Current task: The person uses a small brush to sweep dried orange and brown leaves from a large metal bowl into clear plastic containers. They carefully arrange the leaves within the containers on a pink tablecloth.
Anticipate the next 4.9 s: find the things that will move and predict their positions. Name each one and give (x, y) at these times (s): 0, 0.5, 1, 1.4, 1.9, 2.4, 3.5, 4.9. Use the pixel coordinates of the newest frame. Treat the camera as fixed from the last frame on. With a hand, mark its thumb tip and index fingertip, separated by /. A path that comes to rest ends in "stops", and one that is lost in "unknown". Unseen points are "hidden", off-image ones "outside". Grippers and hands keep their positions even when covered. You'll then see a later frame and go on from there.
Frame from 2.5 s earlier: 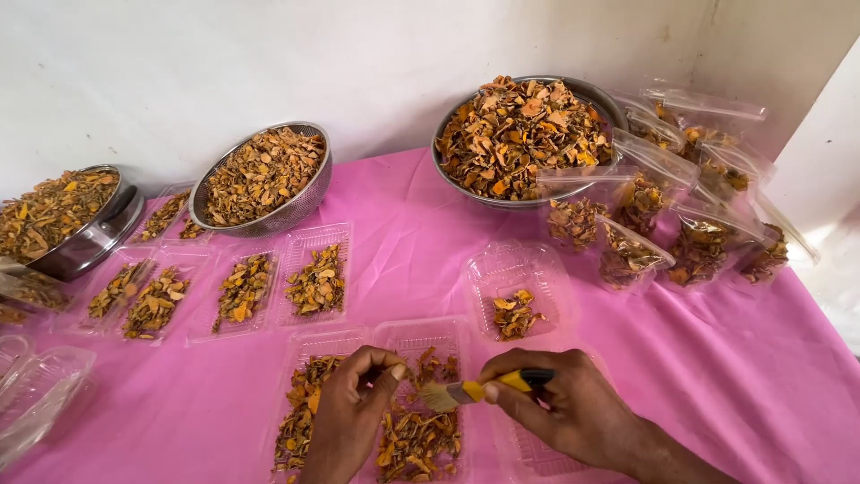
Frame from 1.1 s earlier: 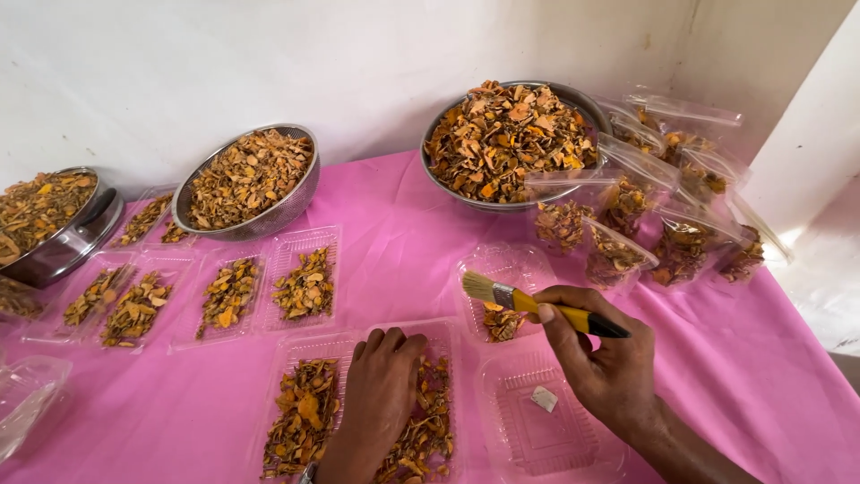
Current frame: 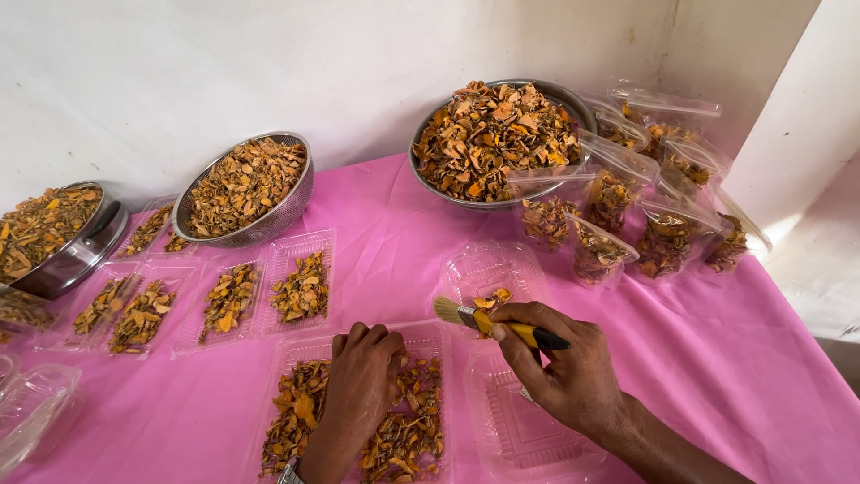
yellow and black paintbrush: (497, 327) (489, 337) (471, 342) (546, 271) (525, 295) (484, 336) (537, 283) (456, 374)
left hand: (388, 362)/(400, 357) (395, 355)/(396, 355) (398, 346)/(405, 342) (470, 310)/(475, 313) (387, 390)/(405, 367) (383, 395)/(393, 389) (464, 300)/(475, 299) (394, 392)/(391, 383)
right hand: (501, 333)/(495, 316) (490, 341)/(483, 327) (479, 346)/(465, 334) (555, 277)/(548, 267) (529, 311)/(526, 292) (489, 348)/(480, 324) (542, 289)/(540, 275) (458, 377)/(448, 371)

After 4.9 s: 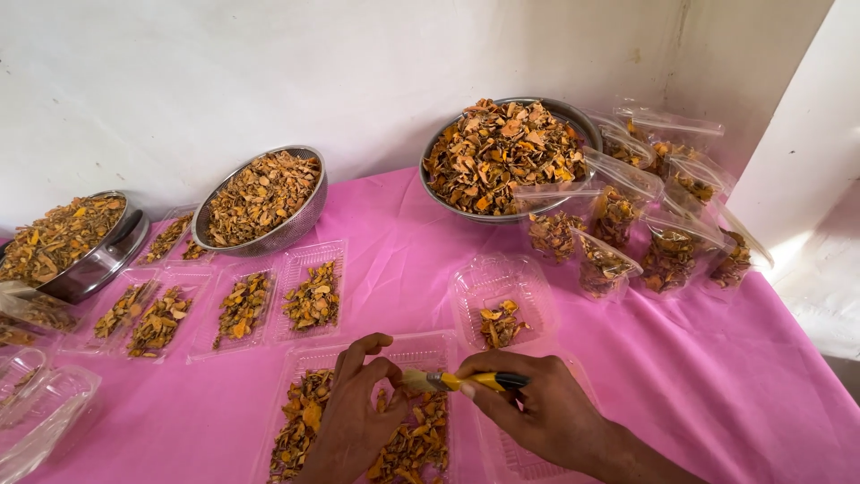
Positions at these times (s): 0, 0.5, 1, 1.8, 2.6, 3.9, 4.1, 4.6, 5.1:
yellow and black paintbrush: (465, 382) (509, 326) (560, 288) (525, 317) (461, 401) (538, 311) (527, 316) (513, 327) (463, 396)
left hand: (404, 400)/(400, 391) (434, 372)/(432, 367) (424, 353)/(429, 351) (363, 430)/(376, 401) (406, 411)/(401, 409) (372, 408)/(379, 376) (360, 427)/(383, 389) (375, 415)/(382, 403) (394, 383)/(399, 391)
right hand: (467, 385)/(457, 379) (523, 332)/(509, 319) (565, 290)/(559, 280) (528, 328)/(524, 313) (468, 411)/(452, 400) (541, 318)/(535, 300) (529, 325)/(522, 310) (515, 335)/(509, 321) (465, 390)/(458, 394)

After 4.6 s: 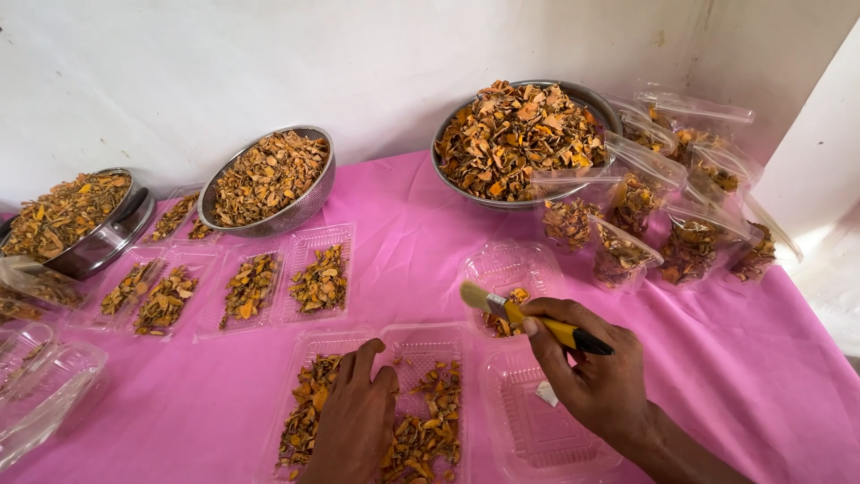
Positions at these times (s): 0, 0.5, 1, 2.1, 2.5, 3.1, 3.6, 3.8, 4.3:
yellow and black paintbrush: (531, 319) (476, 387) (557, 293) (537, 309) (492, 357) (487, 358) (556, 263) (572, 259) (581, 255)
left hand: (383, 402)/(390, 390) (403, 371)/(409, 380) (459, 336)/(459, 336) (417, 397)/(430, 386) (419, 383)/(426, 374) (418, 378)/(425, 368) (473, 302)/(480, 315) (486, 304)/(488, 300) (500, 299)/(500, 300)
right hand: (532, 327)/(526, 312) (479, 382)/(471, 385) (560, 305)/(552, 284) (538, 323)/(532, 301) (495, 362)/(478, 348) (495, 354)/(476, 350) (557, 269)/(545, 247) (572, 264)/(567, 253) (578, 259)/(577, 249)

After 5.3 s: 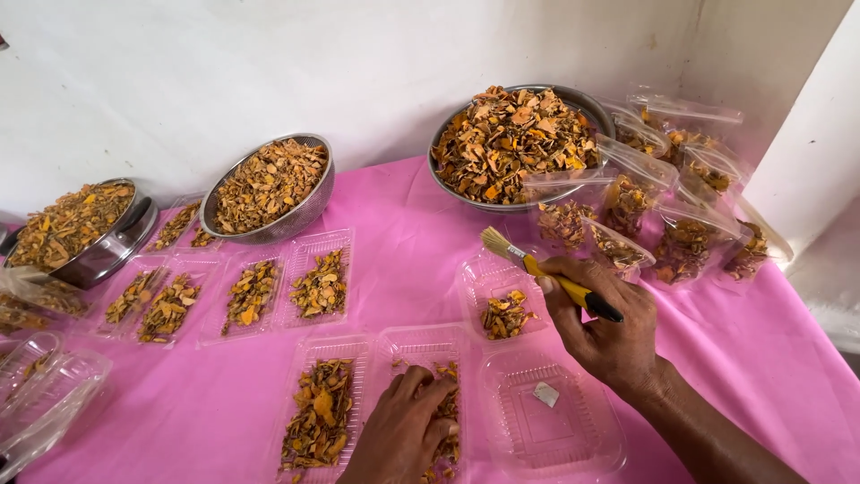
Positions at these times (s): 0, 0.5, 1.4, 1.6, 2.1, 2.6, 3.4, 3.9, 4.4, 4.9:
yellow and black paintbrush: (547, 274) (539, 281) (525, 297) (522, 300) (511, 324) (489, 345) (558, 277) (538, 296) (504, 328) (497, 346)
left hand: (456, 422)/(455, 385) (421, 387)/(431, 379) (422, 411)/(436, 391) (419, 406)/(421, 398) (425, 408)/(435, 390) (408, 387)/(413, 385) (477, 324)/(482, 305) (422, 399)/(422, 376) (422, 396)/(423, 394) (423, 368)/(428, 359)
right hand: (547, 282)/(543, 269) (539, 293)/(534, 276) (526, 307)/(519, 288) (521, 310)/(517, 295) (512, 330)/(501, 312) (494, 346)/(481, 338) (560, 283)/(554, 271) (537, 301)/(531, 289) (501, 321)/(490, 326) (497, 332)/(492, 349)

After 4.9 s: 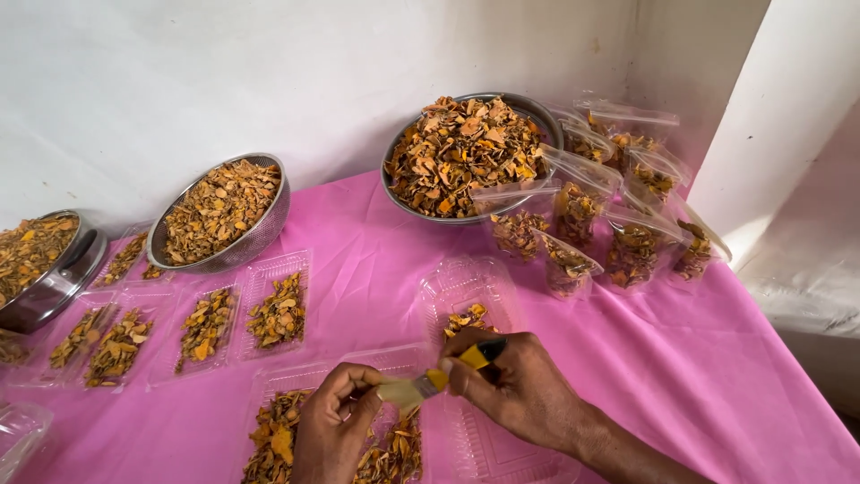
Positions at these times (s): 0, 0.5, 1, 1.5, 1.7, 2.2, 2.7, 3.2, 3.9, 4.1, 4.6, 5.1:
yellow and black paintbrush: (443, 376) (463, 352) (525, 288) (498, 320) (493, 323) (484, 330) (477, 341) (468, 350) (462, 360) (432, 385) (432, 405) (477, 325)
small dried orange slice: (379, 390) (392, 376) (453, 311) hidden hidden hidden hidden hidden hidden hidden hidden hidden
dried yellow-orange slice: hidden hidden hidden hidden hidden hidden hidden hidden (386, 426) (370, 412) (362, 401) (393, 378)
left hand: (382, 397)/(386, 388) (387, 381)/(387, 372) (454, 319)/(463, 310) outside/(403, 428) (416, 472)/(410, 426) (361, 430)/(371, 405) (370, 432)/(370, 414) (384, 446)/(381, 432) (391, 437)/(381, 435) (372, 426)/(380, 409) (364, 417)/(374, 400) (389, 398)/(393, 381)
right hand: (440, 364)/(441, 379) (459, 354)/(454, 359) (526, 284)/(519, 282) (497, 318)/(493, 307) (491, 322)/(487, 315) (485, 329)/(479, 322) (476, 344)/(471, 332) (471, 353)/(463, 340) (456, 362)/(451, 351) (433, 388)/(421, 379) (432, 394)/(429, 400) (477, 332)/(467, 318)

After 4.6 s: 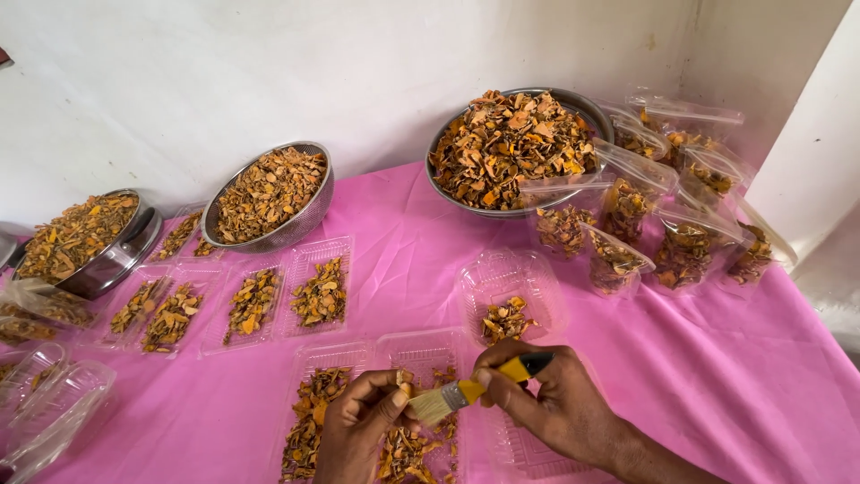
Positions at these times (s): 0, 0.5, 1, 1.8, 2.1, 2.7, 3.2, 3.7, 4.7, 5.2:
yellow and black paintbrush: (478, 386) (525, 313) (559, 281) (506, 336) (470, 382) (505, 328) (556, 283) (532, 308) (475, 378) (557, 281)
dried yellow-orange slice: (400, 380) (433, 360) hidden hidden hidden hidden hidden hidden hidden hidden
left hand: (403, 396)/(412, 381) (428, 379)/(432, 363) (413, 344)/(416, 325) (407, 406)/(408, 406) (406, 406)/(402, 413) (416, 399)/(416, 400) (471, 316)/(473, 328) (434, 413)/(447, 387) (406, 389)/(410, 402) (485, 322)/(489, 322)
right hand: (480, 375)/(474, 381) (524, 319)/(514, 305) (561, 284)/(555, 277) (504, 343)/(494, 329) (470, 384)/(463, 374) (511, 333)/(499, 320) (560, 283)/(552, 276) (532, 315)/(523, 302) (479, 380)/(469, 372) (560, 280)/(555, 266)

